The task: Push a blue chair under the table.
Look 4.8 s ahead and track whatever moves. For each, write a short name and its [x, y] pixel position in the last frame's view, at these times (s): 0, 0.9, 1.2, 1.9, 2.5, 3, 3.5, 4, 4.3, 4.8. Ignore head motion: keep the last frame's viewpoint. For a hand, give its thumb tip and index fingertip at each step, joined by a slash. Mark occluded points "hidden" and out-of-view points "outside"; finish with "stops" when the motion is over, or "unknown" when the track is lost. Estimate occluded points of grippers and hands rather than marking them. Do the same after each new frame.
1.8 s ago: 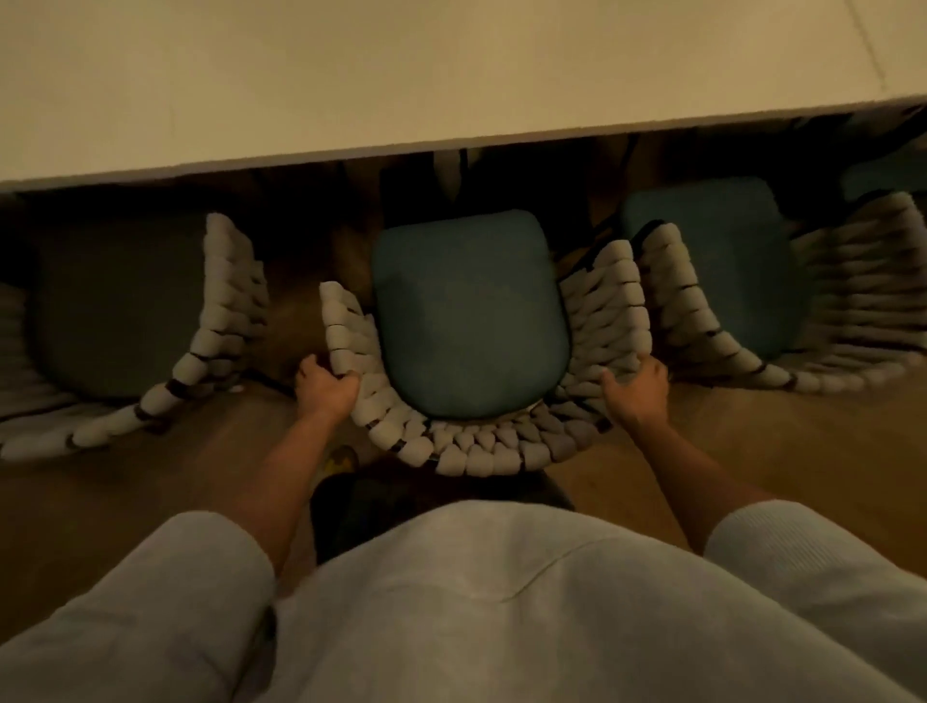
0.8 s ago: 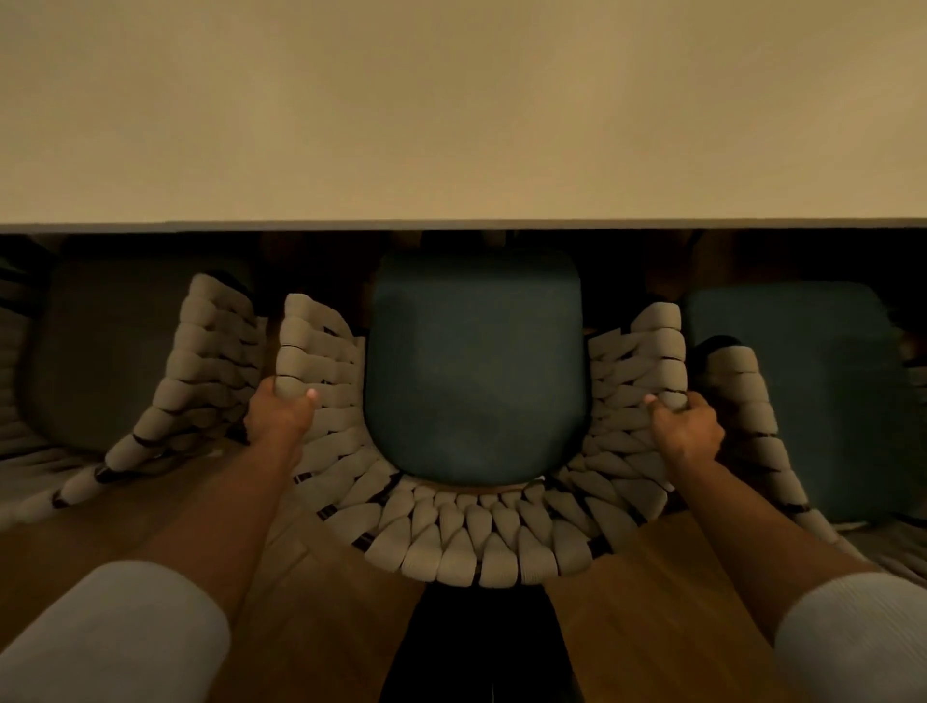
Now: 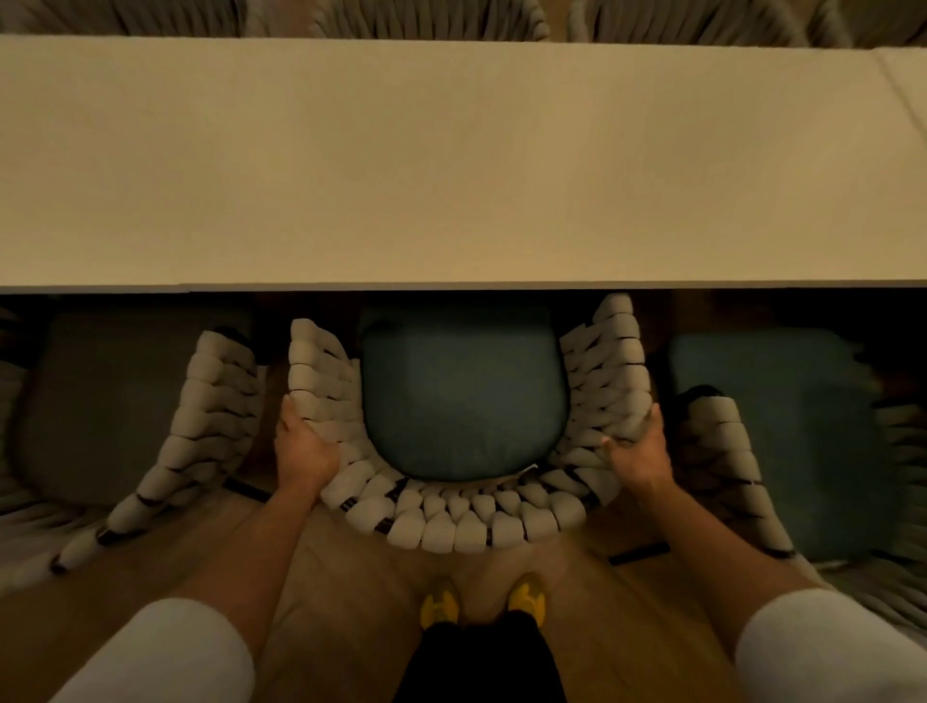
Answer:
blue chair with woven back: [811, 461] [811, 461] [811, 461] [833, 469] [799, 472] [801, 430] [815, 412] [828, 416] [828, 416] [807, 416]
left hand: [338, 439]/[294, 401] [696, 633]/[686, 614] [855, 648]/[843, 638] [857, 492]/[822, 483] [753, 469]/[712, 459] [747, 412]/[706, 403] [741, 399]/[700, 380] [755, 495]/[739, 480] [667, 545]/[646, 506] [536, 531]/[532, 508]
right hand: [602, 440]/[652, 410] outside outside outside outside outside outside outside/[916, 482] [858, 563]/[860, 524] [808, 517]/[807, 514]

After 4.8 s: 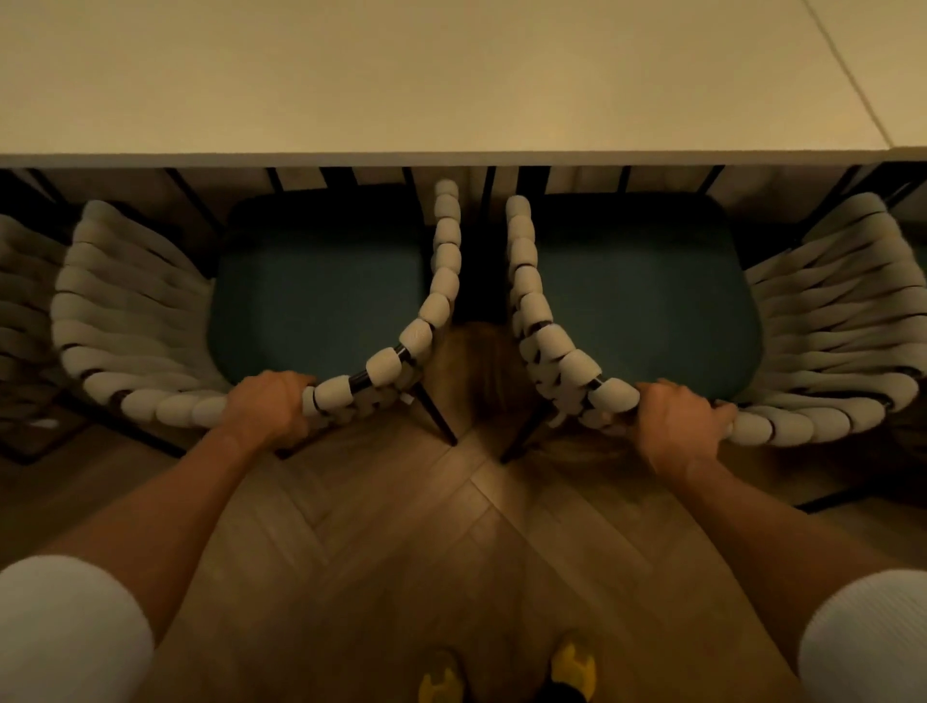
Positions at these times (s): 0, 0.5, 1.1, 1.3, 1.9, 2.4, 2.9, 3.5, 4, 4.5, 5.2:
blue chair with woven back: [290, 312] [294, 334] [280, 337] [288, 347] [279, 315] stops
blue chair with woven back: [669, 319] [673, 316] [675, 323] [681, 338] [677, 325] [676, 320] [679, 323] [683, 331] [682, 334] [682, 334] [667, 325]
left hand: [315, 422]/[318, 399] [292, 466]/[285, 450] [295, 469]/[311, 437] [291, 477]/[312, 449] [285, 435]/[304, 405] [286, 441]/[303, 411] [289, 443]/[298, 421] [282, 450]/[294, 429] [286, 450]/[296, 429] [289, 447]/[298, 428] [163, 516]/[164, 463]
right hand: [639, 417]/[637, 414] [613, 420]/[636, 408] [612, 427]/[636, 419] [614, 454]/[641, 444] [610, 430]/[633, 418] [609, 424]/[632, 406] [611, 426]/[635, 409] [611, 437]/[640, 422] [608, 437]/[643, 426] [611, 437]/[641, 422] [503, 473]/[529, 432]

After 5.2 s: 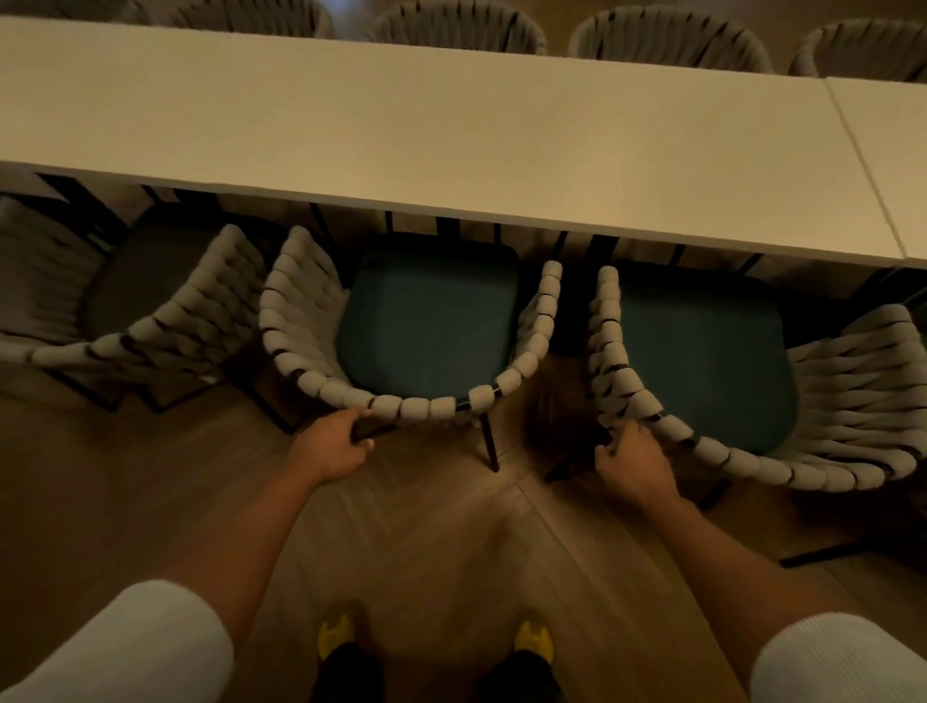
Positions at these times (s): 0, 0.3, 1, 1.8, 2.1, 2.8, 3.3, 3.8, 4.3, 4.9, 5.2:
blue chair with woven back: [420, 326] [420, 326] [402, 327] [403, 326] [394, 322] [336, 324] [336, 324] [336, 324] [368, 331] [416, 332] [431, 333]
left hand: [372, 444]/[366, 412] [242, 493]/[248, 482] [295, 374]/[278, 371] [329, 375]/[296, 374] [324, 374]/[304, 373] [195, 406]/[198, 407] [207, 403]/[216, 399] [124, 390]/[126, 359] [105, 356]/[105, 343] [119, 345]/[112, 347] [120, 344]/[114, 344]
right hand: [597, 451]/[613, 429] [464, 460]/[483, 455] [443, 373]/[489, 403] [456, 396]/[498, 397] [453, 397]/[502, 394] [345, 430]/[374, 440] [354, 431]/[382, 439] [264, 400]/[296, 387] [247, 361]/[285, 345] [265, 353]/[288, 349] [266, 354]/[289, 349]

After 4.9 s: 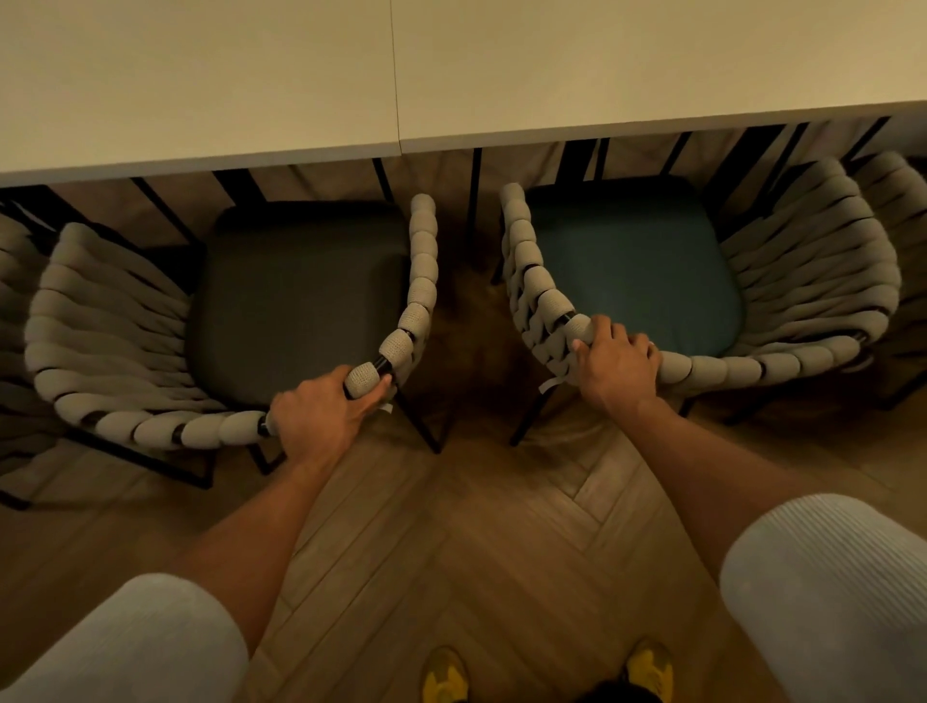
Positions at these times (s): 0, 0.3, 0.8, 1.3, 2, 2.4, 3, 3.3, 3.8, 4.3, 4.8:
blue chair with woven back: [666, 283] [663, 283] [637, 268] [637, 268] [637, 268] [637, 268] [637, 268] hidden hidden hidden hidden
left hand: [391, 379]/[354, 387] [393, 376]/[357, 382] [429, 374]/[376, 343] [827, 400]/[772, 372] outside outside outside outside outside outside outside
right hand: [578, 341]/[592, 329] [579, 342]/[593, 330] [621, 359]/[651, 330] outside outside outside outside outside outside outside outside

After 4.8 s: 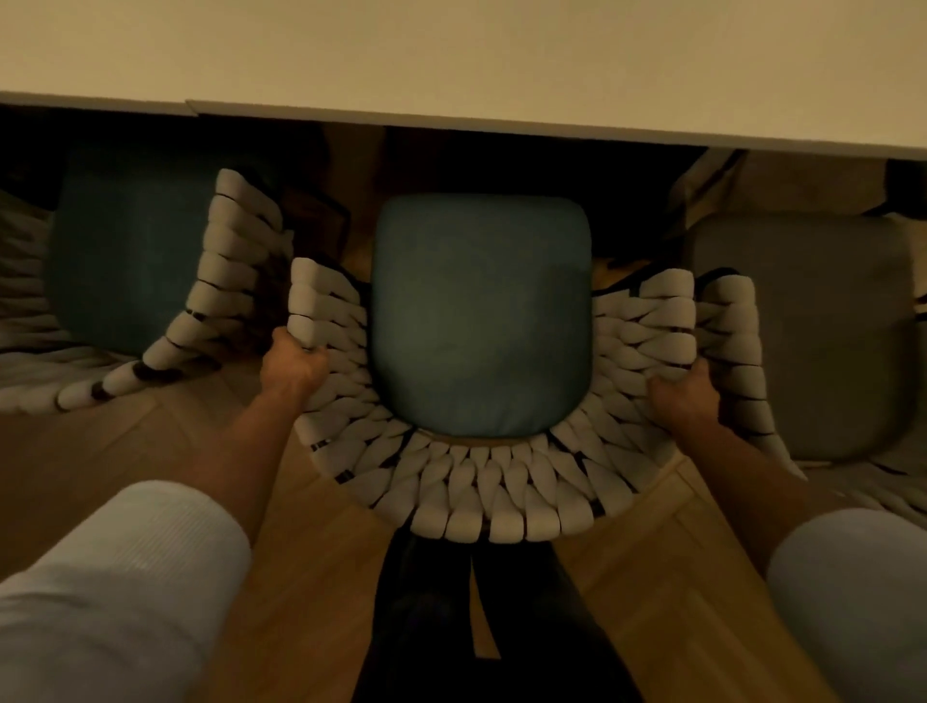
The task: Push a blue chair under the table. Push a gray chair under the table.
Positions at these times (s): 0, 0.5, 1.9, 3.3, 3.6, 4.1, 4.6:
blue chair with woven back: [482, 355] [490, 315] [479, 294] stops
gray chair with woven back: [818, 355] [818, 355] [818, 355] [818, 355] [857, 383] [818, 379] [837, 372]
left hand: [325, 350]/[295, 339] [324, 289]/[297, 283] [761, 502]/[750, 497] [856, 405]/[792, 376] [849, 406]/[785, 377] [767, 368]/[731, 359] [797, 343]/[776, 336]
right hand: [650, 377]/[684, 363] [666, 315]/[690, 314] outside outside outside outside outside

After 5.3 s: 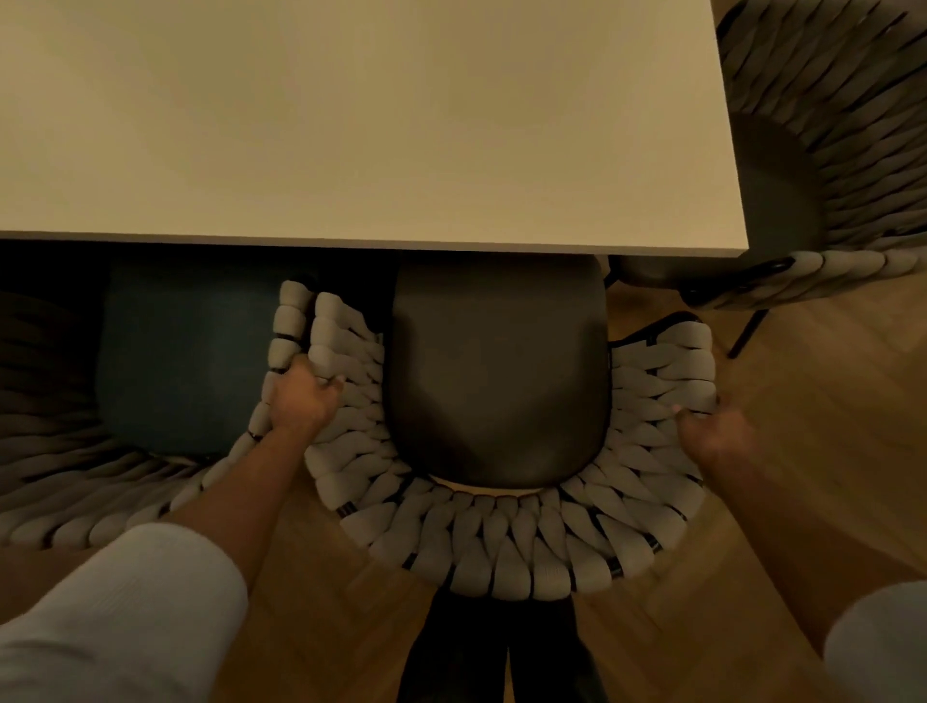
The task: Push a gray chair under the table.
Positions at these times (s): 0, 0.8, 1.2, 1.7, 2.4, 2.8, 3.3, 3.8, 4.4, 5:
blue chair with woven back: [167, 384] [167, 384] [167, 384] [167, 384] [162, 375] [157, 368] [155, 356] [155, 359] [157, 371] [161, 370]
gray chair with woven back: [500, 409] [505, 404] [509, 404] [509, 404] [502, 407] [504, 405] [495, 382] [486, 388] [500, 385] [514, 398]
left hand: [344, 379]/[320, 375] [355, 489]/[317, 459] [318, 609]/[287, 555] [150, 563]/[130, 513] [150, 528]/[155, 508] [151, 524]/[149, 500] [167, 502]/[151, 479] [159, 503]/[151, 483] [142, 521]/[142, 498] [142, 517]/[140, 497]
right hand: [674, 405]/[704, 403] [647, 536]/[686, 496] [539, 621]/[546, 569] [377, 562]/[409, 525] [423, 549]/[423, 543] [411, 541]/[427, 537] [395, 517]/[413, 503] [413, 538]/[424, 526] [399, 521]/[421, 500] [431, 541]/[446, 527]

